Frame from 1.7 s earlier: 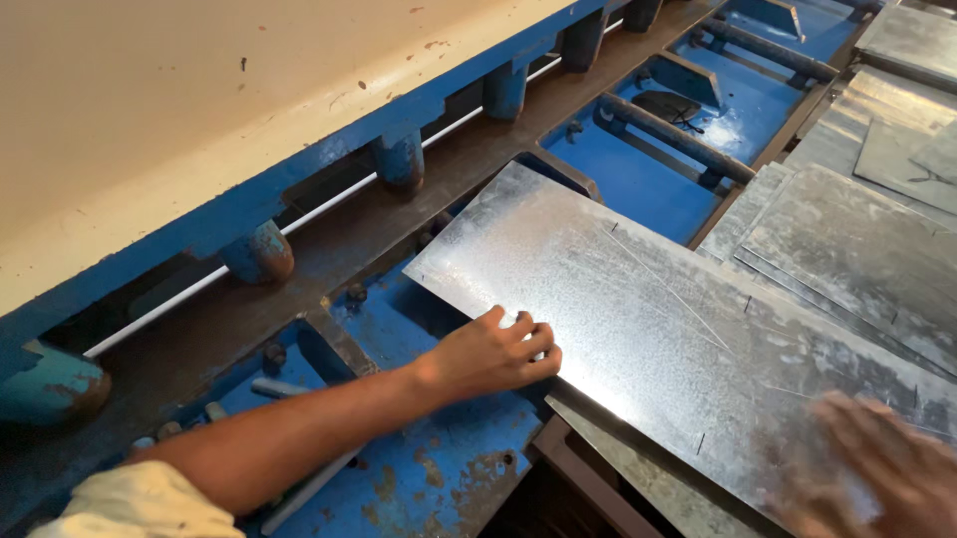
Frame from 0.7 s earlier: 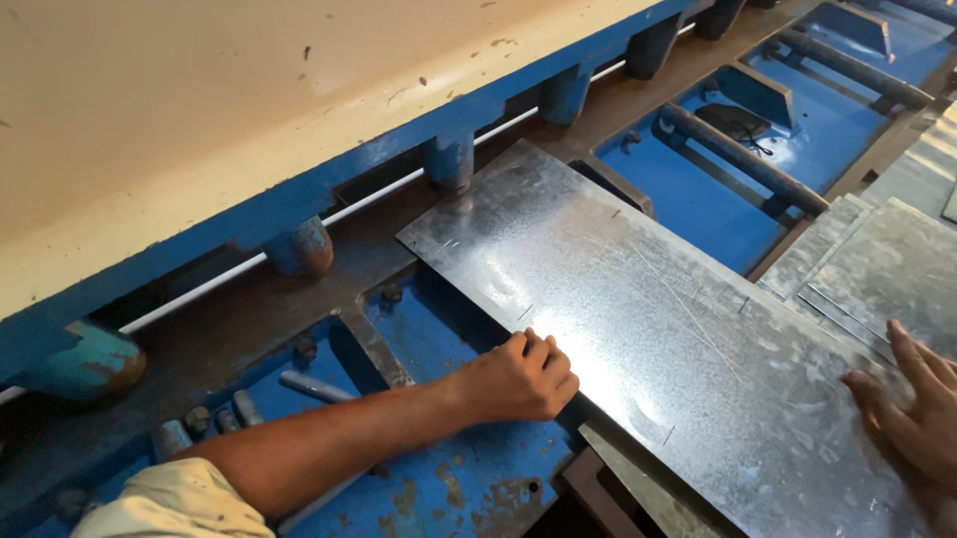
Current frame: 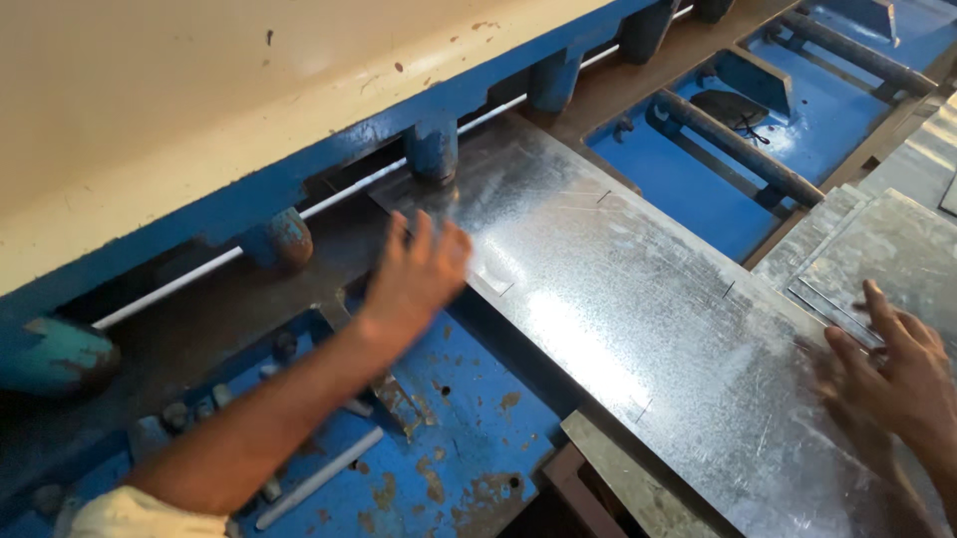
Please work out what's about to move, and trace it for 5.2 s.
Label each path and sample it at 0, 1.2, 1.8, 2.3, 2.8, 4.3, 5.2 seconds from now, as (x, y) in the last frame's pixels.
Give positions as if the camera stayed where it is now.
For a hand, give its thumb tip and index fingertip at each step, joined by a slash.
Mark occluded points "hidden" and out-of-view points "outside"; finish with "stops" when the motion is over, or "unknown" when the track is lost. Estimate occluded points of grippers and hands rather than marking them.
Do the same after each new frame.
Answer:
long shiny galvanized metal sheet: (658, 329) (626, 305) (607, 299) (591, 298) (579, 292) (578, 276) (568, 279)
left hand: (443, 259)/(460, 237) (475, 285)/(480, 278) (437, 237)/(433, 245) (472, 279)/(491, 252) (445, 251)/(448, 222) (430, 232)/(426, 216) (442, 245)/(439, 244)
right hand: (832, 334)/(869, 284) (714, 237)/(736, 225) (667, 230)/(689, 228) (630, 199)/(658, 181) (603, 179)/(629, 179) (603, 172)/(628, 194) (601, 174)/(632, 189)

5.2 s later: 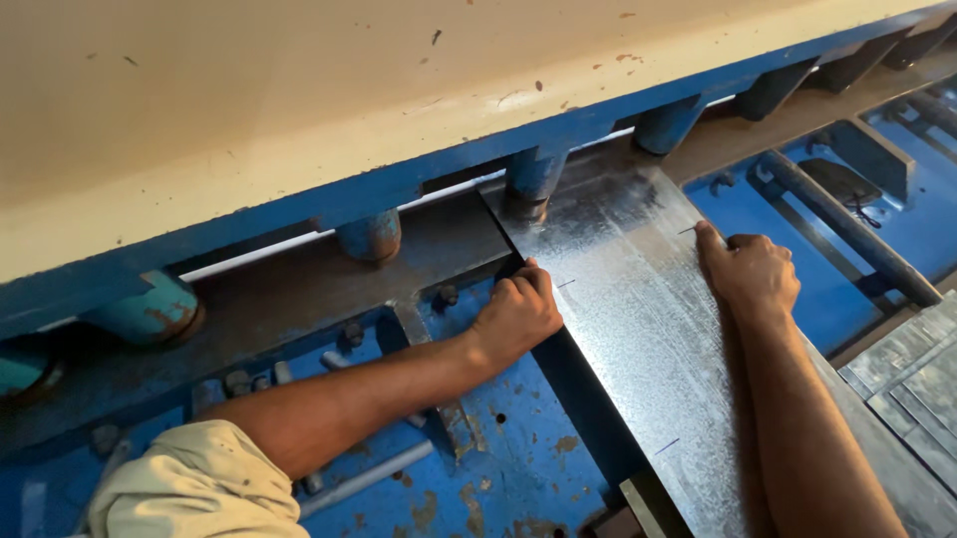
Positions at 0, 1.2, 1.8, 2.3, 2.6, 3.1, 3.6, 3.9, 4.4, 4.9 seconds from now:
long shiny galvanized metal sheet: (646, 329) (657, 357) (692, 355) (680, 350) (683, 350) (669, 348) stops
left hand: (525, 269)/(521, 267) (540, 313)/(534, 295) (563, 336)/(556, 324) (539, 286)/(529, 250) (544, 287)/(542, 293) (526, 257)/(533, 260) (527, 250)/(536, 250) stops
right hand: (701, 227)/(729, 247) (735, 240)/(758, 244) (771, 326)/(784, 268) (741, 304)/(752, 262) (736, 305)/(757, 267) (714, 280)/(729, 237) (704, 264)/(717, 230) stops

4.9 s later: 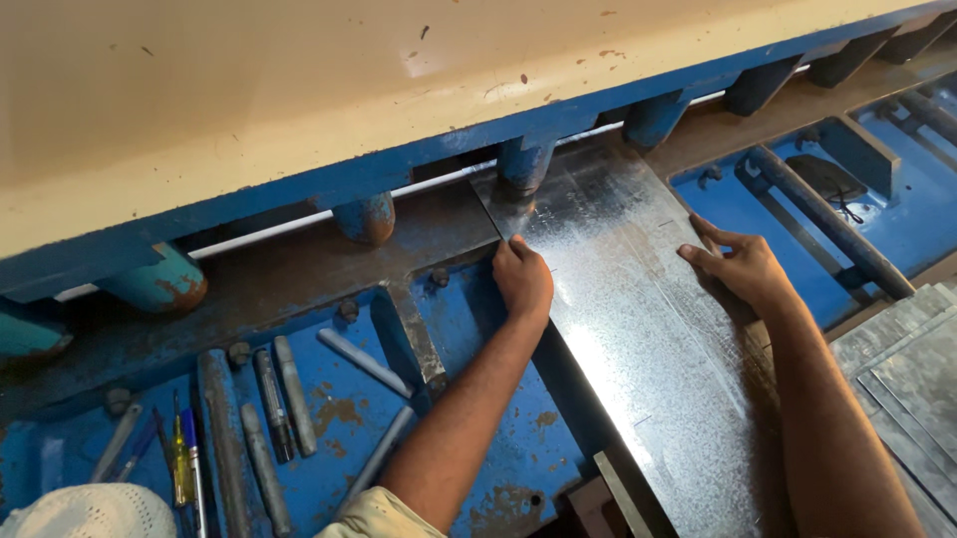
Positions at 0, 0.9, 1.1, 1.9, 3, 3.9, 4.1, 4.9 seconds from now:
long shiny galvanized metal sheet: (646, 329) (649, 337) (654, 340) (649, 341) (649, 335) (645, 337) (663, 345) (655, 334)
left hand: (516, 235)/(524, 241) (517, 236)/(526, 243) (519, 234)/(526, 236) (515, 233)/(527, 240) (526, 251)/(528, 253) (529, 257)/(536, 255) (545, 275)/(547, 288) (540, 277)/(542, 283)
right hand: (682, 253)/(697, 221) (686, 250)/(702, 218) (686, 251)/(702, 219) (683, 250)/(699, 220) (685, 254)/(739, 204) (694, 234)/(731, 202) (747, 265)/(768, 241) (726, 278)/(762, 218)

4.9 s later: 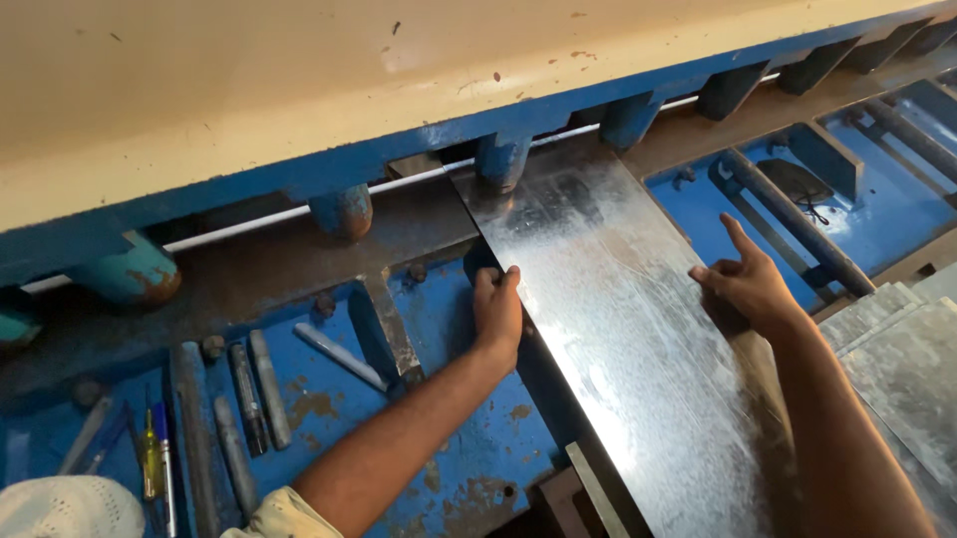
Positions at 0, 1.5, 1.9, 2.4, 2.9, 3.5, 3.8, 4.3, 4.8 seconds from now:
long shiny galvanized metal sheet: (625, 329) (623, 321) (622, 317) (619, 318) (621, 325) (622, 327) (617, 317) stops
left hand: (513, 272)/(515, 278) (501, 258)/(504, 269) (499, 246)/(505, 254) (501, 244)/(506, 250) (501, 245)/(506, 253) (498, 244)/(500, 248) (500, 243)/(495, 247) (501, 242)/(500, 254) (501, 244)/(499, 256)
right hand: (693, 274)/(728, 215) (697, 295)/(706, 266) (678, 270)/(693, 242) (673, 265)/(691, 240) (669, 264)/(686, 238) stops

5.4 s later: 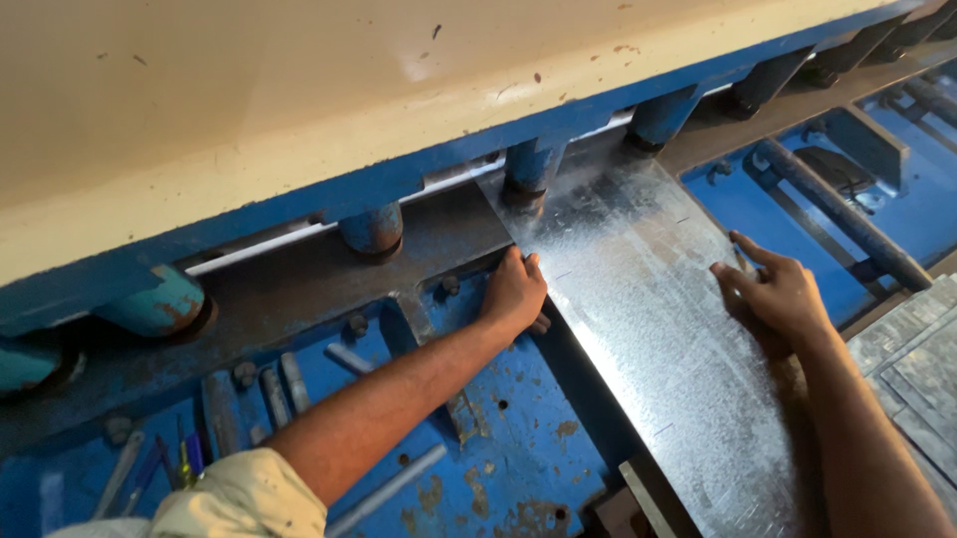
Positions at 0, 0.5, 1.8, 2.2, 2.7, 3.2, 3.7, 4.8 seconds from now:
long shiny galvanized metal sheet: (658, 329) (676, 348) (683, 332) (669, 326) (663, 332) (662, 335) (664, 329) (664, 341)
left hand: (536, 258)/(532, 266) (569, 327)/(571, 288) (573, 311)/(574, 313) (522, 249)/(524, 237) (513, 241)/(518, 212) (524, 254)/(525, 224) stops
right hand: (719, 270)/(741, 234) (731, 262)/(747, 236) (864, 426)/(891, 398) (782, 335)/(797, 318) (761, 304)/(776, 294) (725, 272)/(746, 239) (721, 268)/(734, 245) (721, 267)/(733, 244)

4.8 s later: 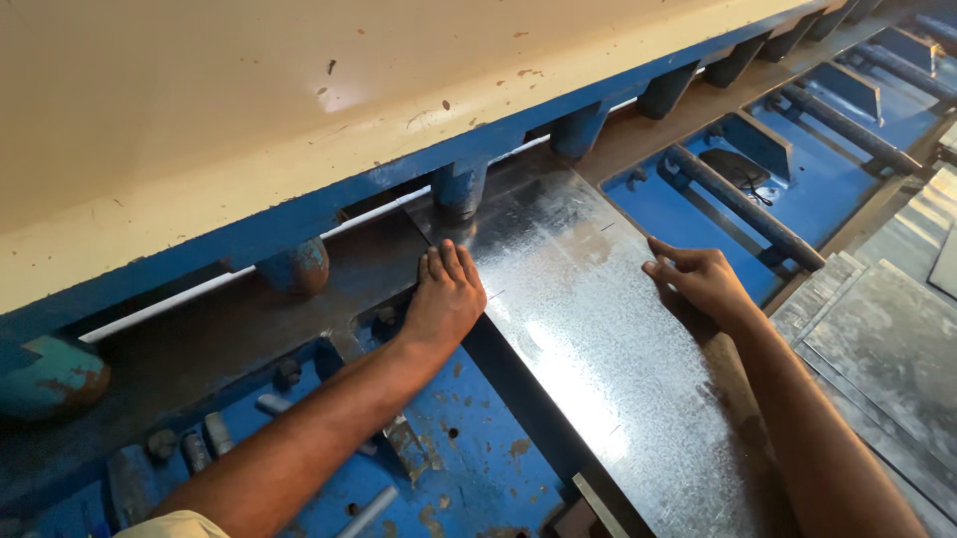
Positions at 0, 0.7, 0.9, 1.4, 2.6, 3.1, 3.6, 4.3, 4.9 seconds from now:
long shiny galvanized metal sheet: (606, 347) (600, 332) (609, 339) (607, 342) (568, 289) (633, 341) (610, 325) (599, 305) (603, 321)
left hand: (458, 276)/(456, 246) (456, 274)/(454, 246) (487, 288)/(484, 275) (517, 325)/(511, 327) (521, 353)/(507, 340) (528, 354)/(516, 354) (509, 295)/(513, 280) (471, 275)/(466, 265) (467, 280)/(469, 260)
right hand: (647, 268)/(655, 244) (649, 269)/(656, 244) (648, 269)/(657, 243) (650, 259)/(652, 244) (663, 259)/(673, 238) (746, 357)/(752, 320) (684, 285)/(693, 245) (645, 250)/(650, 228) (643, 250)/(644, 231)

